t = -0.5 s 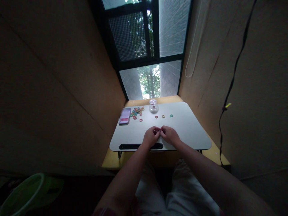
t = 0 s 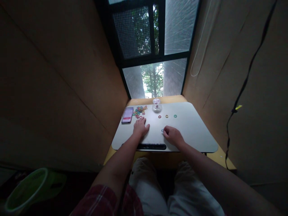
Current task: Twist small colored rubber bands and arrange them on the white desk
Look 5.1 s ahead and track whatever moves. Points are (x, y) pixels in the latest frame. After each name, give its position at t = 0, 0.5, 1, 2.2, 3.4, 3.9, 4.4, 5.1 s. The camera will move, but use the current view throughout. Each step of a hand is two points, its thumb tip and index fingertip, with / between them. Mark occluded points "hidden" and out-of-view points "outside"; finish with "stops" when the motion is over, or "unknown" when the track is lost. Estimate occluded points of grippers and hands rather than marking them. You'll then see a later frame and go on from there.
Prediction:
left hand: (149, 125)/(146, 119) (154, 130)/(154, 125) (163, 131)/(163, 131) (162, 131)/(162, 132) stops

